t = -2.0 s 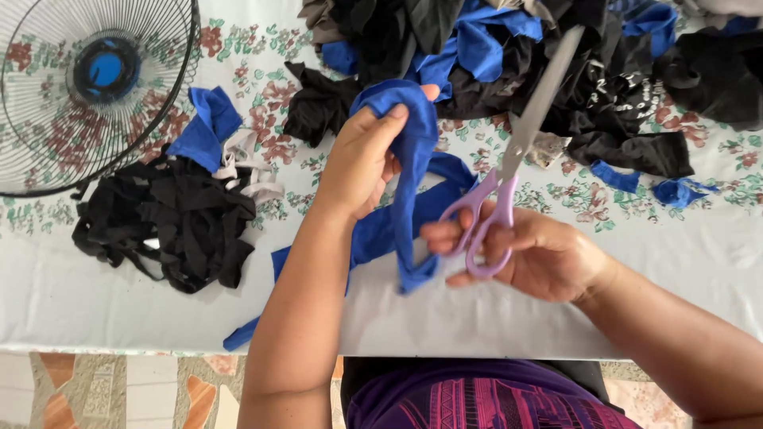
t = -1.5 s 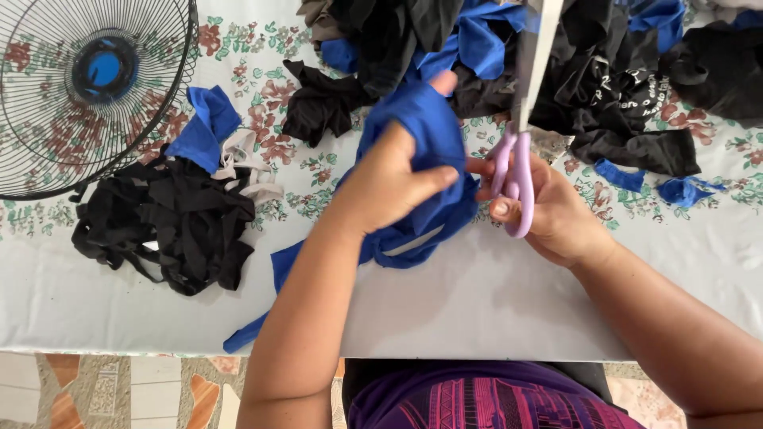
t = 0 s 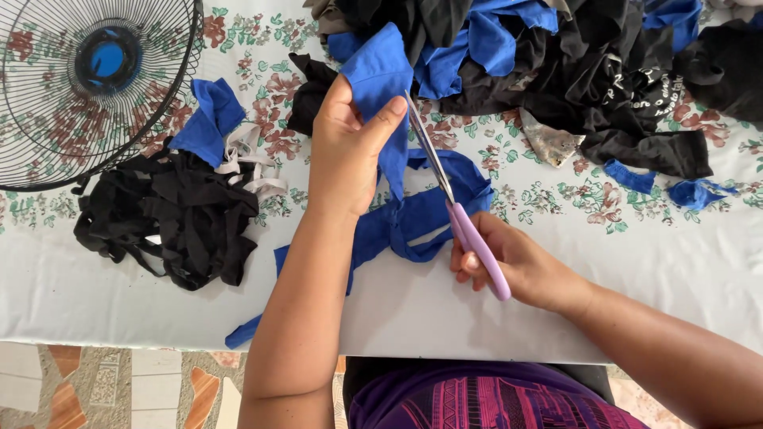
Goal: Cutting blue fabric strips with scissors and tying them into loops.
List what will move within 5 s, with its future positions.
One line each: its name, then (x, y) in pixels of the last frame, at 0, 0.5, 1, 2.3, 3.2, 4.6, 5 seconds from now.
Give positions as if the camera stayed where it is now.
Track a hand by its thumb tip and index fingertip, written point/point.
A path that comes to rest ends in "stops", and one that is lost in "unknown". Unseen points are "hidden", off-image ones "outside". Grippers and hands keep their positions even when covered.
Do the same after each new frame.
purple-handled scissors: (453, 203) (464, 190) (528, 155) (465, 195) (471, 202) (485, 187) (473, 196)
long blue fabric strip: (393, 173) (387, 178) (426, 180) (389, 173) (405, 137) (438, 146) (423, 163)
left hand: (402, 100)/(388, 58) (398, 97)/(378, 52) (440, 122)/(431, 77) (408, 118)/(357, 49) (437, 147)/(395, 62) (473, 174)/(454, 91) (425, 112)/(420, 84)
right hand: (463, 262)/(456, 246) (470, 245)/(462, 240) (491, 222)/(484, 194) (469, 252)/(473, 227) (466, 245)/(485, 242) (479, 235)/(483, 239) (467, 241)/(477, 240)

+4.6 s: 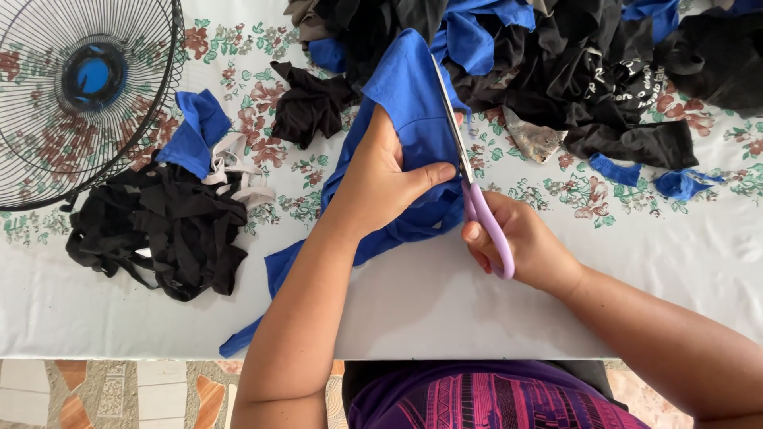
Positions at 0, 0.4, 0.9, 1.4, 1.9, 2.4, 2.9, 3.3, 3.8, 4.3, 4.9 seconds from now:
purple-handled scissors: (469, 181) (459, 190) (457, 191) (462, 181) (484, 153) (481, 152) (487, 145) (487, 148) (483, 153) (476, 157) (476, 157)
long blue fabric strip: (417, 143) (401, 162) (404, 167) (414, 170) (423, 172) (411, 166) (416, 166) (416, 167) (410, 168) stops
left hand: (454, 169)/(429, 87) (400, 110)/(395, 82) (411, 122)/(398, 78) (427, 129)/(407, 75) (439, 135)/(406, 57) (372, 112)/(349, 59) (403, 112)/(379, 64) (404, 121)/(394, 73) (385, 106)/(364, 54) (376, 96)/(360, 57) (382, 100)/(370, 59)
right hand: (464, 229)/(471, 233) (455, 235)/(466, 234) (452, 240)/(466, 230) (457, 220)/(489, 221) (483, 184)/(522, 181) (498, 176)/(526, 169) (493, 167)/(533, 163) (487, 172)/(531, 166) (497, 177)/(530, 170) (477, 179)/(524, 181) (472, 185)/(521, 178)

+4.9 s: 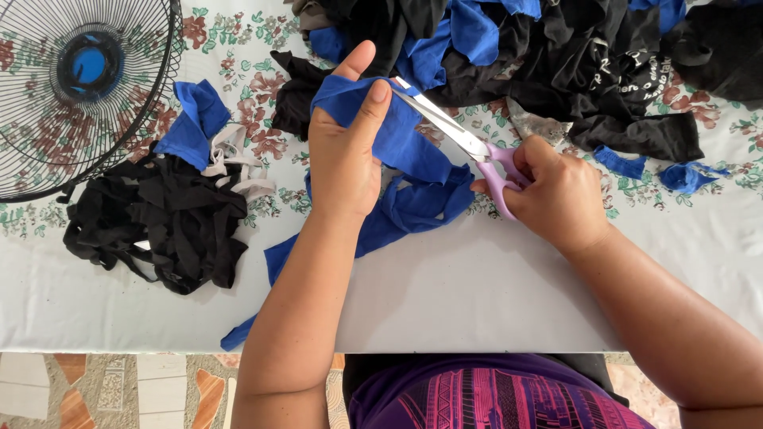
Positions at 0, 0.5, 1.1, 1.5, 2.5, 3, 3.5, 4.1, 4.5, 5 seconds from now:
purple-handled scissors: (479, 151) (479, 152) (514, 93) (422, 106) (574, 45) outside (739, 14) (752, 85) (661, 61) (540, 151)
long blue fabric strip: (411, 161) (414, 162) (402, 200) (381, 173) (259, 202) stops
short blue fabric strip: (477, 31) (477, 31) (477, 31) (477, 31) (477, 31) (419, 39) (580, 112) (576, 230) (563, 202) (476, 180)
left hand: (384, 91)/(371, 49) (402, 97)/(395, 58) (416, 144)/(399, 137) (424, 218)/(392, 194) (357, 130)/(337, 91) (375, 2)/outside (405, 43)/outside (510, 159)/(537, 115) (505, 135)/(503, 129) (369, 96)/(347, 70)
right hand: (475, 180)/(525, 172) (477, 179)/(514, 178) (490, 151)/(517, 134) (440, 138)/(462, 126) (545, 114)/(564, 100) (455, 17)/(481, 4) (632, 137)/(643, 112) (669, 208)/(648, 169) (590, 158)/(588, 131) (518, 228)/(522, 197)

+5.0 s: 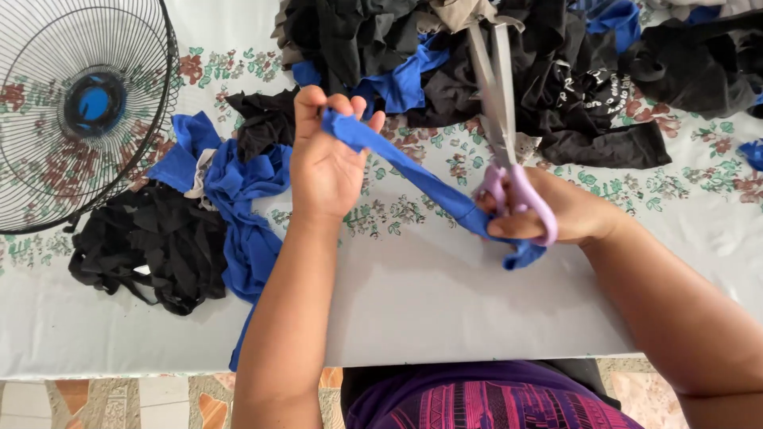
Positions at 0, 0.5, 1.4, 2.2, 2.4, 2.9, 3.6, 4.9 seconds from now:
purple-handled scissors: (505, 161) (515, 118) (559, 109) (567, 91) (590, 81) (559, 96) (434, 197) (435, 202)
short blue fabric strip: (435, 188) (413, 158) (464, 199) (450, 196) (449, 225) (441, 224) (381, 198) (386, 196)
left hand: (343, 119)/(320, 98) (384, 133)/(360, 105) (470, 199)/(474, 145) (446, 199)/(453, 129) (400, 275)/(463, 173) (470, 185)/(467, 170) (361, 124)/(340, 118) (359, 123)/(376, 122)
right hand: (492, 234)/(493, 204) (490, 179)/(495, 147) (507, 181)/(507, 161) (513, 153)/(517, 139) (527, 146)/(539, 132) (514, 162)/(508, 143) (466, 238)/(435, 244) (450, 245)/(441, 246)

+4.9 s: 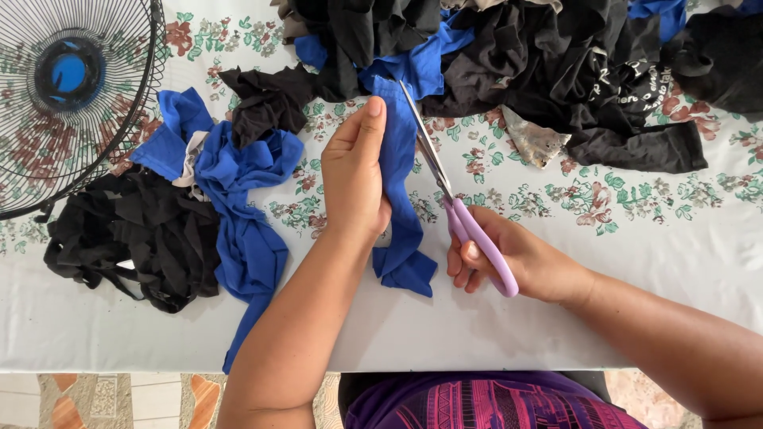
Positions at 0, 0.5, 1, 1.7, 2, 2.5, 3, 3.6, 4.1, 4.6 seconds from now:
purple-handled scissors: (451, 198) (454, 203) (460, 196) (492, 198) (499, 202) (511, 210) (517, 213) (529, 214) (546, 168) (545, 113)
short blue fabric strip: (399, 191) (384, 192) (384, 207) (388, 222) (390, 227) (405, 235) (414, 236) (418, 238) (423, 234) (439, 238)
left hand: (372, 106)/(390, 106) (357, 99)/(378, 104) (397, 122)/(380, 73) (415, 169)/(391, 69) (416, 178)/(396, 78) (436, 196)/(413, 89) (443, 204)/(464, 190) (452, 210)/(461, 215) (473, 193)/(487, 195) (478, 169)/(453, 99)
right hand: (465, 247)/(453, 244) (460, 247)/(474, 257) (475, 240)/(481, 248) (516, 244)/(525, 239) (528, 247)/(533, 241) (539, 248)/(554, 237) (552, 248)/(558, 238) (564, 245)/(562, 239) (555, 225)/(546, 210) (501, 183)/(516, 143)

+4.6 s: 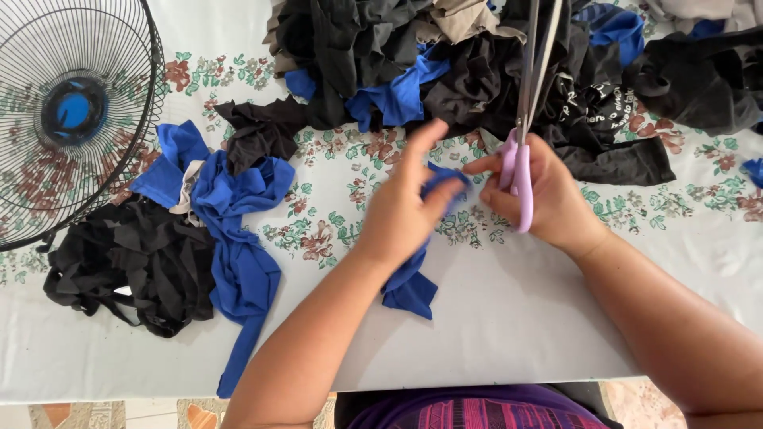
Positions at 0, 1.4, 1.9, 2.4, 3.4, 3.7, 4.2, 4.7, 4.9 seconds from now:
purple-handled scissors: (521, 133) (466, 169) (487, 151) (494, 165) (575, 105) (524, 154) (543, 112) (540, 123) (682, 76)
short blue fabric strip: (420, 250) (393, 204) (418, 174) (391, 221) (391, 221) (391, 221) (391, 221) (391, 221) (363, 191)
wide blue fabric strip: (396, 93) (396, 93) (396, 93) (396, 93) (474, 158) (464, 187) (470, 184) (497, 170) (534, 150)
left hand: (462, 187)/(434, 125) (334, 132)/(364, 100) (383, 138)/(407, 108) (414, 172)/(393, 122) (485, 241)/(482, 231) (449, 192)/(449, 198) (507, 282)/(526, 277) (485, 272)/(498, 234) (413, 193)/(422, 181)
right hand: (485, 199)/(497, 161) (465, 229)/(463, 207) (450, 232)/(449, 188) (490, 219)/(490, 188) (513, 177)/(521, 156) (504, 247)/(502, 214) (506, 183)/(496, 154) (514, 193)/(520, 154) (611, 170)/(618, 148)

